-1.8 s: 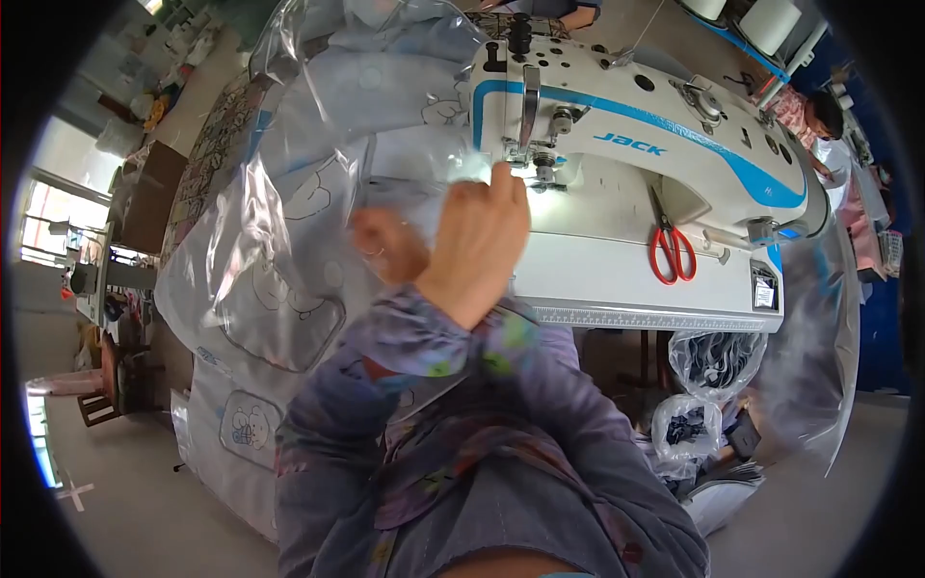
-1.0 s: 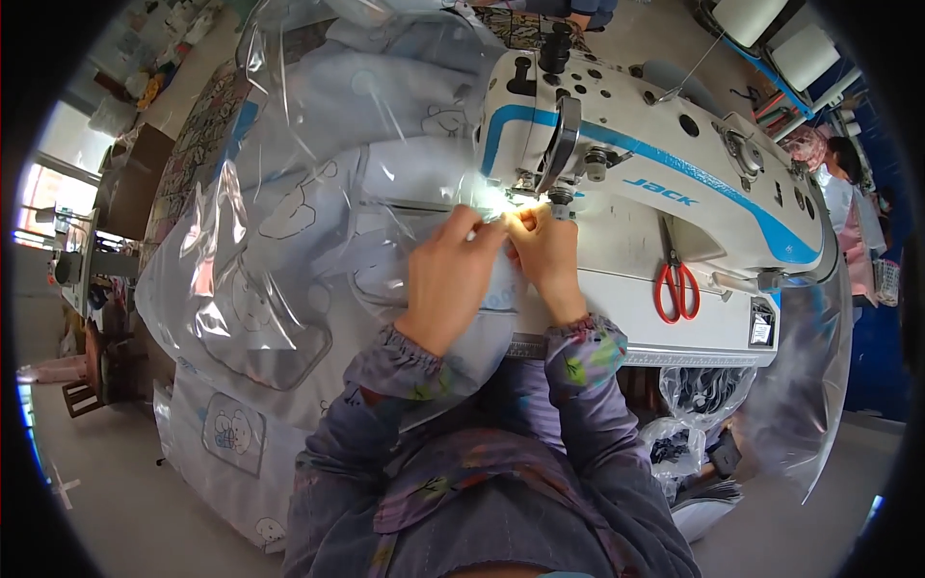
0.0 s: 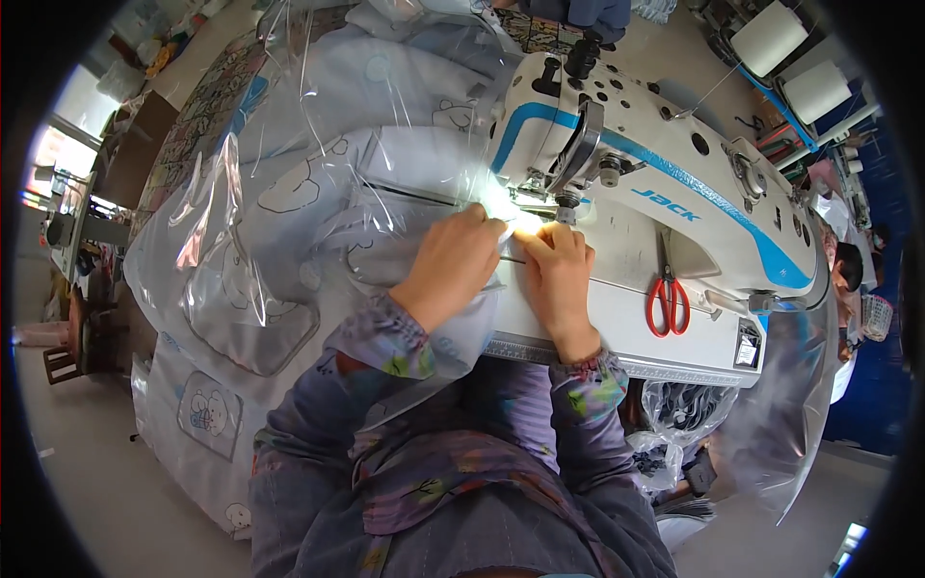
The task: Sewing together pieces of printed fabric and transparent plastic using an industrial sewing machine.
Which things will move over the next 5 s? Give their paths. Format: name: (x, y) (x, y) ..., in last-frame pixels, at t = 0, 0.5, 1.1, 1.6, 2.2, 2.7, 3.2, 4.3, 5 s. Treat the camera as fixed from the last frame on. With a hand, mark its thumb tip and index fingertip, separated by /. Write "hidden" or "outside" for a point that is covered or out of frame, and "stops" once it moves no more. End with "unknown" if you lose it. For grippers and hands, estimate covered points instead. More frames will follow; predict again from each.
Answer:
gray printed fabric with clear plastic layer: (332, 224) (334, 225) (334, 217) (346, 229) (336, 242) (336, 250) (332, 222) (331, 239) (336, 245)
left hand: (487, 249)/(491, 238) (494, 255)/(501, 243) (496, 233)/(498, 228) (377, 279)/(381, 264) (462, 370)/(475, 339) (475, 328)/(480, 311) (485, 290)/(490, 273) (393, 341)/(383, 326) (459, 384)/(473, 346)
right hand: (532, 247)/(525, 236) (530, 240)/(522, 222) (580, 207)/(585, 200) (500, 383)/(496, 333) (439, 421)/(441, 369) (439, 411)/(456, 349) (460, 374)/(476, 321) (431, 423)/(416, 405) (450, 420)/(465, 367)

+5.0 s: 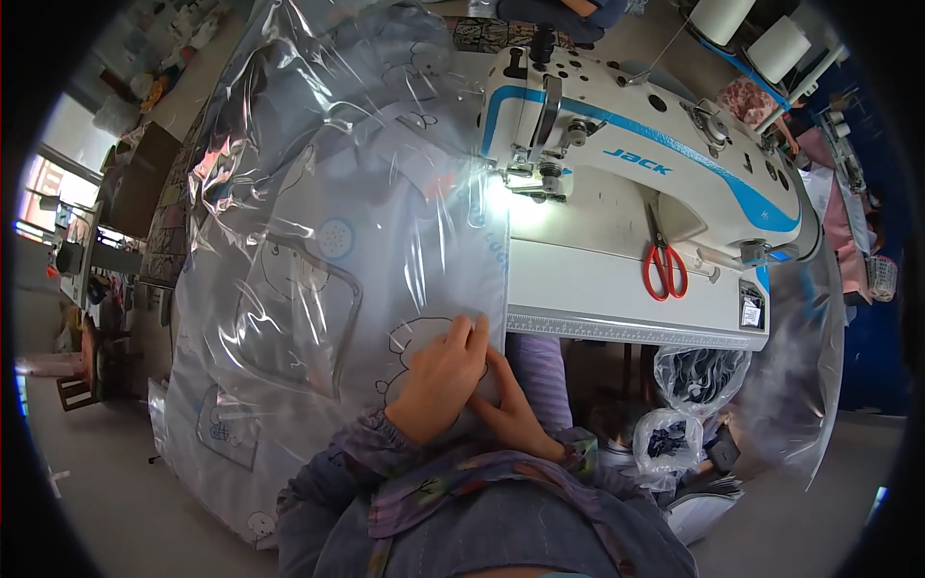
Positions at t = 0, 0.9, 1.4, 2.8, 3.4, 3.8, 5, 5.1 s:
gray printed fabric with clear plastic layer: (347, 238) (345, 204) (346, 199) (389, 174) (387, 178) (390, 187) (372, 204) (369, 204)
gray fabric strap: hidden hidden hidden hidden hidden (722, 385) (776, 352) (737, 330)
left hand: (471, 360)/(481, 322) (490, 312)/(497, 280) (492, 301)/(493, 272) (457, 290)/(481, 257) (460, 291)/(482, 259) (463, 292)/(482, 264) (443, 316)/(457, 289) (443, 310)/(457, 287)
right hand: (465, 398)/(475, 346) (472, 378)/(485, 328) (469, 373)/(485, 318) (727, 365)/(728, 367) (759, 375)/(761, 376) (720, 381)/(724, 378) (790, 364)/(790, 362) (752, 333)/(751, 329)

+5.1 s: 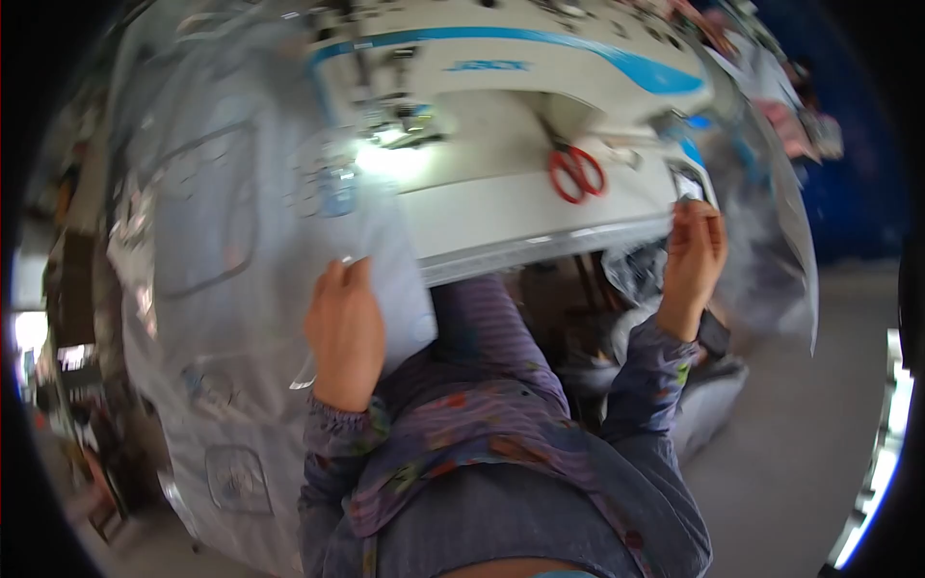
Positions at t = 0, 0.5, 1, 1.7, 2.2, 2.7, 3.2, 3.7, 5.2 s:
gray printed fabric with clear plastic layer: (253, 217) (227, 237) (244, 240) (249, 237) (247, 236) (239, 226) (235, 204) (240, 228) (243, 221)
gray fabric strap: (672, 211) (467, 250) (324, 288) (321, 281) (318, 276) (311, 259) (292, 227) (253, 151) (253, 151)
left hand: (357, 291)/(364, 263) (368, 226)/(366, 218) (386, 255)/(377, 231) (395, 260)/(393, 224) (400, 271)/(405, 230) (400, 248)/(396, 213) (394, 195)/(389, 182) (344, 345)/(340, 309) (371, 328)/(383, 299)
right hand: (695, 212)/(692, 208) (349, 252)/(350, 234) (411, 210)/(425, 211) (417, 210)/(424, 215) (439, 320)/(425, 274) (420, 346)/(415, 286) (404, 302)/(403, 240) (441, 325)/(435, 315) (443, 291)/(427, 264)

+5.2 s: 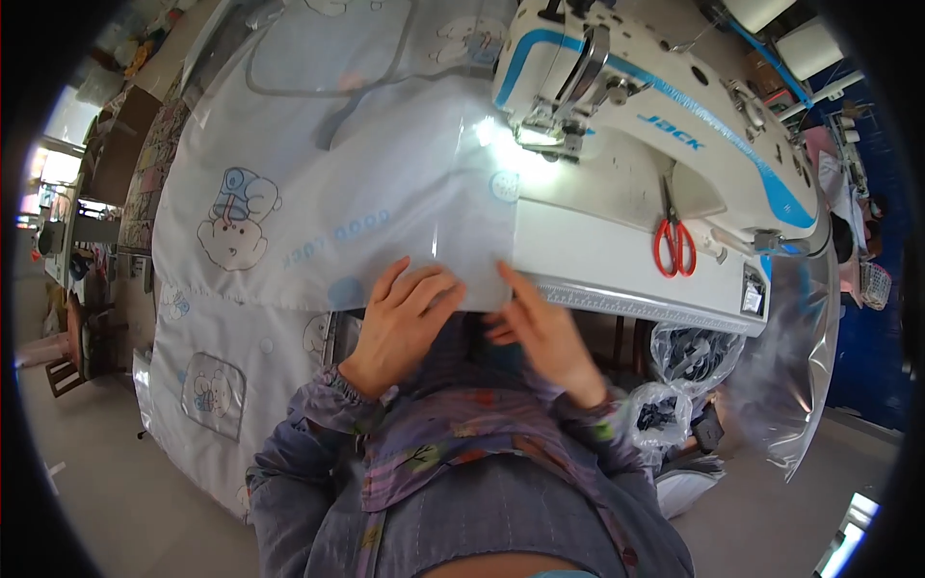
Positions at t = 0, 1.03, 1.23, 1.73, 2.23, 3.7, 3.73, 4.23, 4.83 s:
gray printed fabric with clear plastic layer: (340, 152) (330, 175) (327, 175) (341, 170) (347, 155) (344, 98) (344, 96) (349, 71) (356, 52)
red-handled scissors: (672, 236) (556, 329) (554, 328) (640, 263) (653, 239) (653, 239) (653, 239) (653, 239) (673, 233)
left hand: (437, 316)/(462, 292) (490, 313)/(505, 316) (489, 315)/(504, 320) (411, 347)/(416, 336) (469, 310)/(491, 285) (460, 222)/(483, 210) (461, 218)/(483, 206) (473, 165)/(489, 159) (409, 132)/(440, 97)
right hand: (519, 306)/(512, 273) (550, 359)/(540, 317) (542, 355)/(539, 317) (651, 276)/(653, 247) (518, 281)/(538, 239) (521, 237)/(509, 212) (523, 238)/(510, 214) (527, 198)/(518, 171) (668, 242)/(677, 219)

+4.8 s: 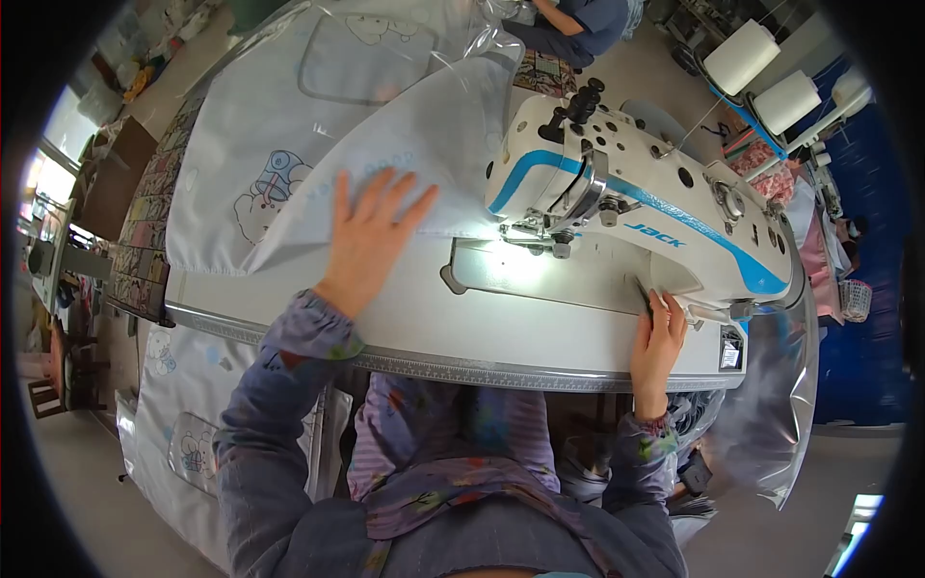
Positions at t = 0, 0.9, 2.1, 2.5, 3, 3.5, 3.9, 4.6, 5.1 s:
gray printed fabric with clear plastic layer: (347, 130) (353, 247) (357, 205) (350, 198) (274, 284) (278, 316) (287, 292) (288, 264) (296, 258)
red-handled scissors: (650, 308) (662, 325) stops
left hand: (399, 224)/(429, 190) (406, 469)/(416, 461) (215, 255)/(202, 256) (216, 224)/(217, 219) (165, 470)/(175, 452) (189, 497)/(191, 477) (179, 480)/(186, 458) (214, 445)/(204, 428) (256, 440)/(248, 418)
right hand: (645, 316)/(654, 294) (421, 418)/(410, 395) (451, 432)/(436, 419) (448, 427)/(434, 415) (467, 389)/(489, 335) (494, 264)/(496, 240) (494, 271)/(494, 244) (494, 274)/(495, 243) (494, 281)/(497, 246)

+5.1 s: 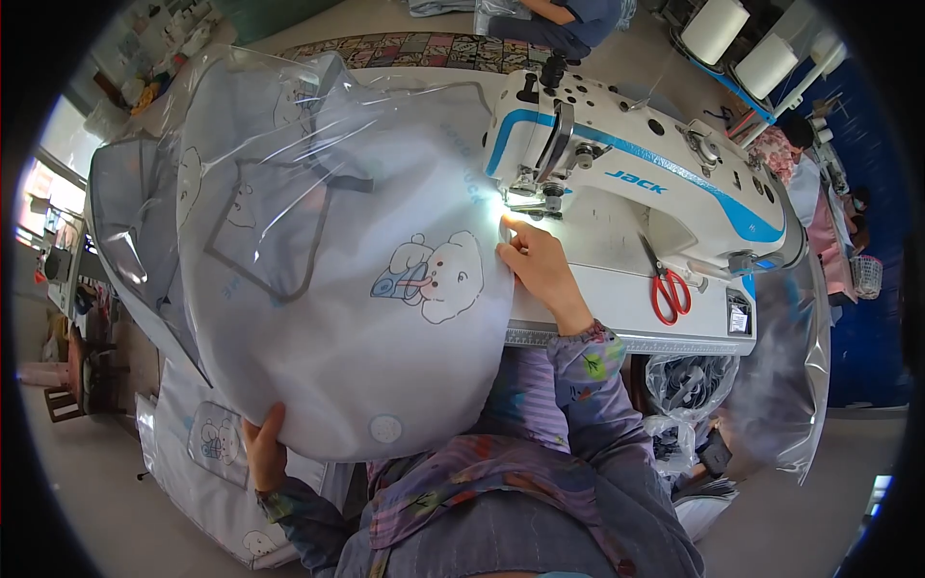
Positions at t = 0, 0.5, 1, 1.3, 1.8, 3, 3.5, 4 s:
gray printed fabric with clear plastic layer: (318, 238) (322, 215) (326, 215) (322, 198) (318, 179) (306, 196) (302, 216) (320, 282)
left hand: (277, 409)/(269, 391) (273, 360)/(260, 341) (321, 379)/(341, 358) (333, 354)/(355, 334) (339, 299)/(353, 287) (470, 326)/(473, 309) (485, 305)/(483, 294) (493, 346)/(496, 294)
right hand: (502, 250)/(504, 218) (502, 248)/(502, 216) (508, 243)/(506, 218) (503, 249)/(503, 219) (503, 251)/(503, 218) (514, 251)/(503, 228) (383, 377)/(365, 360) (458, 464)/(442, 455)

